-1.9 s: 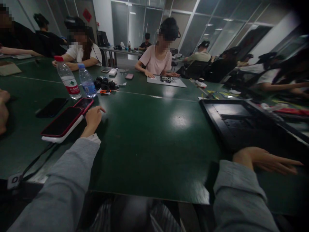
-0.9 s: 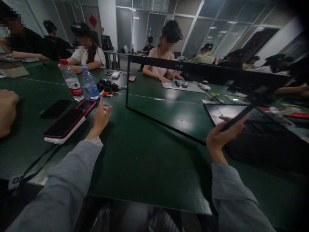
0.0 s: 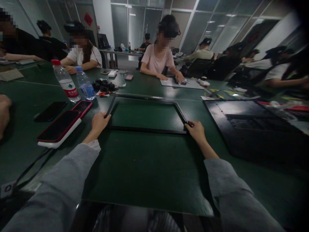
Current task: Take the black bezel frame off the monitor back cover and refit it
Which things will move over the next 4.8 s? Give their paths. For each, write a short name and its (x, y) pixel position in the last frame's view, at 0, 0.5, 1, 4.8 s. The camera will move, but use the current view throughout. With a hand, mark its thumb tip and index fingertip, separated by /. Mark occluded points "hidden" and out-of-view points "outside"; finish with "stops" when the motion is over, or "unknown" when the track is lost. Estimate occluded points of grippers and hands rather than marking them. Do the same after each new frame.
black bezel frame: (147, 113) (146, 115) (146, 115) (157, 94)
left hand: (110, 115)/(108, 116) (110, 116)/(108, 117) (110, 116)/(108, 116) (120, 115)/(116, 112)

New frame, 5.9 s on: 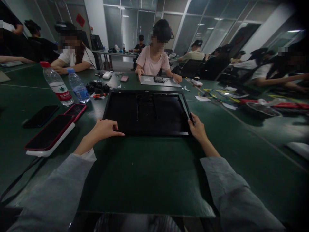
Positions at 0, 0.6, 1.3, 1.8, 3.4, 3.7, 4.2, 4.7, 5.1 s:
black bezel frame: (147, 112) (146, 113) (145, 113) (146, 116) hidden hidden hidden (196, 96) (148, 108)
black monitor back cover: (147, 113) (146, 114) (145, 114) (146, 117) hidden hidden (245, 125) stops
left hand: (124, 134)/(116, 131) (109, 117)/(106, 114) (105, 116)/(100, 114) (105, 116)/(101, 115) (97, 116)/(96, 112) (97, 116)/(97, 113) (98, 117)/(97, 113) (105, 113)/(105, 108) (104, 114)/(104, 112)

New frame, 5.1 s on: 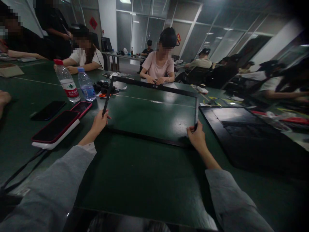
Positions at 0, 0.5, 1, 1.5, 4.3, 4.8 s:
black bezel frame: (152, 111) (146, 119) (146, 121) (146, 121) (159, 96) (157, 102)
black monitor back cover: (252, 137) (252, 137) (252, 137) (252, 137) (220, 124) (155, 112)
left hand: (108, 112)/(109, 111) (107, 117)/(105, 116) (107, 119)/(105, 118) (108, 118)/(106, 115) (119, 117)/(114, 117) (119, 120)/(114, 117)
right hand: (189, 126)/(196, 119) (184, 130)/(185, 123) (184, 130)/(184, 124) (186, 131)/(188, 123) (218, 146)/(249, 143) (199, 127)/(198, 121)

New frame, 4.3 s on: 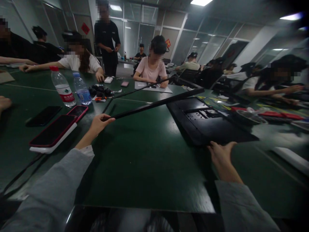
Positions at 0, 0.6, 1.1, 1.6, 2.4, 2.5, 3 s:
black bezel frame: (152, 98) (150, 103) (149, 111) (148, 116) (148, 123) stops
black monitor back cover: (205, 120) (148, 113) (147, 116) (148, 116) (149, 124) stops
left hand: (116, 119)/(111, 119) (116, 122)/(111, 119) (121, 129)/(118, 125) (121, 131)/(118, 128) (109, 119)/(106, 117) (109, 119)/(107, 118) (111, 118)/(109, 117)
right hand: (207, 140)/(232, 136) (189, 124)/(189, 119) (187, 125)/(189, 117) (185, 127)/(186, 120) (186, 128)/(188, 124) (187, 128)/(188, 125) (185, 126)/(189, 120)

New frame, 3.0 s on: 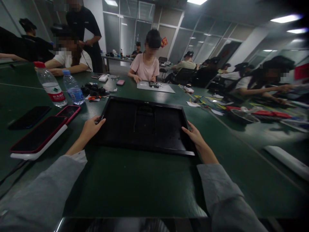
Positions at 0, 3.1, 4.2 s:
black bezel frame: (144, 123) (152, 111) (137, 121)
black monitor back cover: (144, 124) (224, 127) (224, 127)
left hand: (106, 119)/(104, 118) (104, 116)/(102, 113) (98, 123)/(98, 122)
right hand: (183, 127)/(186, 121) (196, 121)/(205, 114) (175, 128)/(175, 123)

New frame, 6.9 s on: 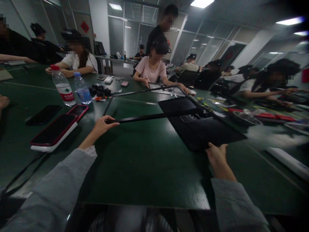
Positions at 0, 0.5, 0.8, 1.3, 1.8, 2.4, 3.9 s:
black bezel frame: (154, 103) (151, 108) (152, 113) (153, 116) (151, 116) (144, 117) (143, 117)
black monitor back cover: hidden (152, 114) (151, 116) (153, 117) (151, 116) (144, 117) (143, 118)
left hand: (118, 124)/(114, 121) (118, 125)/(113, 122) (123, 128)/(120, 124) (124, 130)/(125, 126) (115, 119)/(112, 113) (107, 119)/(102, 120) (108, 117)/(105, 118)

